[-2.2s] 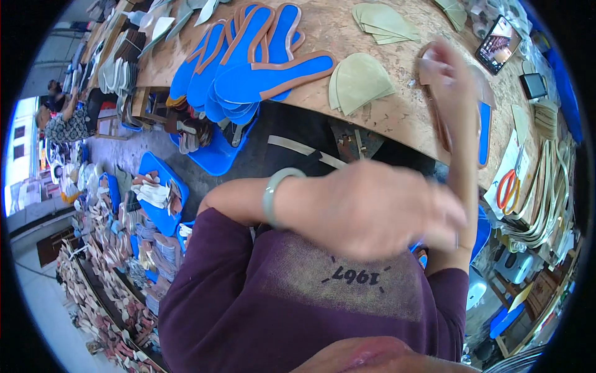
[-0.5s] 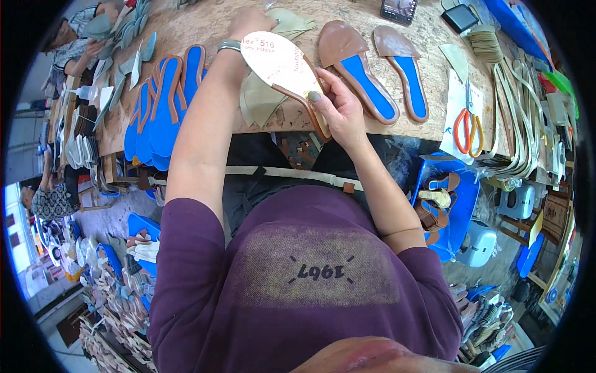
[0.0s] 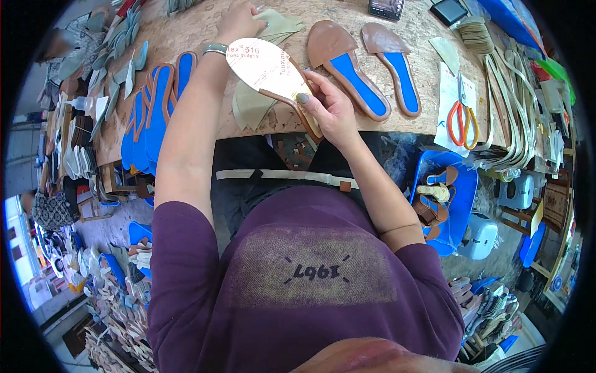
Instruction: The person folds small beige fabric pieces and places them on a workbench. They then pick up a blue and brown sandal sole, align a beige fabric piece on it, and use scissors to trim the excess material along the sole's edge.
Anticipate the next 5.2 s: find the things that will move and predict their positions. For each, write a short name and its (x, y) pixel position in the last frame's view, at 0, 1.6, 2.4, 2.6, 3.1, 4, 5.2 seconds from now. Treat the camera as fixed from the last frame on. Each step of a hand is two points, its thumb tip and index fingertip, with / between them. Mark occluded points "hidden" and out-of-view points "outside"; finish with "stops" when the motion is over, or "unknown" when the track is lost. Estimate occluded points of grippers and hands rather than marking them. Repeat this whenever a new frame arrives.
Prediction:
blue sandal sole with brown trim: (277, 82) (244, 110) (250, 104) (252, 102) (247, 104) (254, 103) (343, 96)
brown and beige toe cover piece: (275, 24) (265, 79) (267, 79) (269, 77) (266, 78) (272, 79) (355, 47)
beige half-round fabric piece: hidden hidden hidden hidden hidden (262, 87) (282, 96)
left hand: (260, 22)/(249, 10) (227, 66)/(264, 43) (222, 70)/(256, 44) (223, 70)/(258, 43) (225, 68)/(265, 42) (261, 74)/(268, 45) (244, 91)/(262, 77)
right hand: (297, 98)/(300, 76) (294, 140)/(327, 91) (292, 140)/(322, 90) (293, 141)/(322, 91) (298, 138)/(326, 90) (298, 136)/(325, 91) (370, 100)/(349, 92)

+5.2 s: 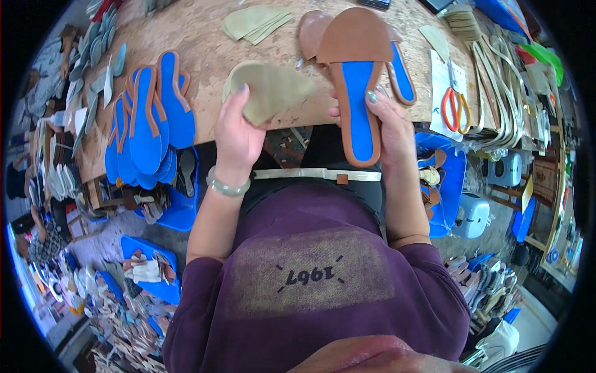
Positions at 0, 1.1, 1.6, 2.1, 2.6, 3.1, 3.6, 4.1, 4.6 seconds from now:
blue sandal sole with brown trim: (357, 89) (340, 47) (339, 43) (322, 93) (324, 108) (321, 130) (299, 82) (308, 87) (308, 87)
blue sandal sole with brown trim: (315, 42) (315, 42) (315, 42) (315, 42) (315, 42) (315, 42) (364, 41) (331, 55) (322, 88)
brown and beige toe cover piece: (355, 37) (327, 24) (323, 13) (317, 45) (316, 66) (318, 92) (286, 48) (290, 51) (290, 51)
brown and beige toe cover piece: (313, 33) (313, 33) (313, 33) (313, 33) (313, 33) (313, 33) (348, 8) (338, 27) (345, 40)
beige half-round fabric piece: (275, 90) (258, 89) stops
left hand: (240, 86)/(257, 71) (338, 279)/(362, 262) (298, 38)/(272, 15) (299, 20)/(303, 35) (291, 37)/(301, 49) (301, 88)/(304, 89) (279, 48)/(268, 43) (346, 64)/(336, 36) (323, 74)/(321, 48)
right hand: (372, 91)/(348, 83) (337, 81)/(343, 55) (340, 77)/(344, 55) (326, 66)/(341, 26) (336, 40)/(322, 41) (336, 56)/(328, 58) (366, 79)/(378, 57) (317, 70)/(344, 49) (366, 52)/(362, 51)

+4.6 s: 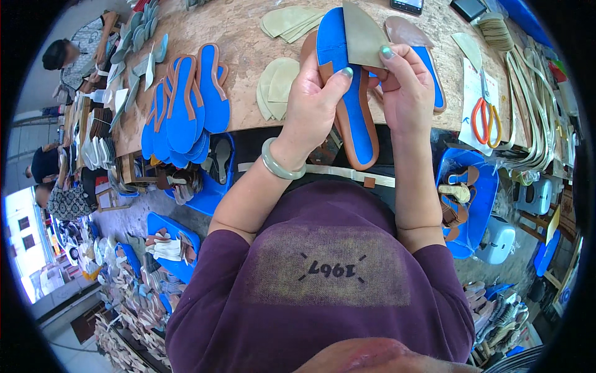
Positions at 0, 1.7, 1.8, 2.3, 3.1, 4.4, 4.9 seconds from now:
blue sandal sole with brown trim: (346, 86) (337, 93) (336, 93) (326, 82) (351, 139) (313, 148) (317, 148)
brown and beige toe cover piece: (365, 39) (375, 44) (375, 44) (391, 55) (393, 61) stops
orange-handled scissors: (484, 109) (484, 109) (484, 109) (484, 109) (485, 110) (416, 127) (417, 131)
left hand: (348, 72)/(347, 48) (336, 77)/(340, 60) (335, 76)/(340, 59) (325, 64)/(328, 48) (358, 125)/(366, 119) (328, 128)/(338, 116) (331, 128)/(340, 125)
right hand: (390, 53)/(386, 52) (407, 63)/(390, 49) (407, 62)/(392, 49) (410, 60)/(416, 62) (482, 114)/(496, 102) (428, 151)/(416, 116) (431, 155)/(417, 120)

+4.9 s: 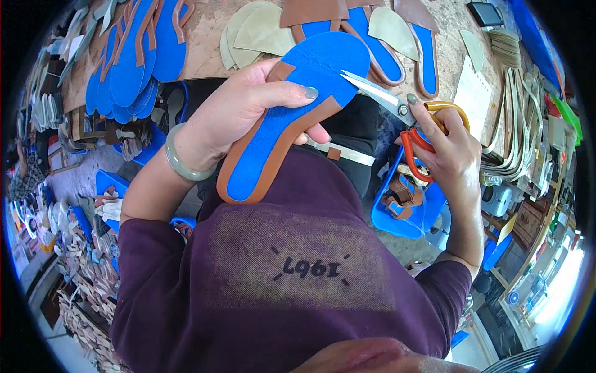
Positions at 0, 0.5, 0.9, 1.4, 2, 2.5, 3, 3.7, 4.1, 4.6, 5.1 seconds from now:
blue sandal sole with brown trim: (291, 112) (292, 113) (296, 121) (299, 125) (304, 126) (309, 131) (309, 135) (338, 119) (377, 135) stops
orange-handled scissors: (410, 114) (418, 122) (413, 123) (414, 129) (416, 136) (409, 141) (406, 146) (451, 128) (497, 137) (468, 112) (459, 104)
left hand: (313, 90)/(322, 88) (310, 94)/(322, 86) (320, 101)/(328, 87) (324, 107)/(334, 88) (329, 107)/(339, 92) (338, 112)/(345, 104) (340, 118)/(346, 106) (371, 100)/(375, 99) (399, 119)/(400, 126) stops
right hand: (415, 142)/(411, 102) (399, 154)/(413, 106) (401, 160)/(418, 104) (410, 153)/(416, 111) (409, 161)/(417, 117) (395, 169)/(411, 122) (404, 169)/(408, 128) (421, 137)/(443, 95) (484, 145)/(481, 94) (437, 119)/(447, 73) (428, 109)/(433, 80)

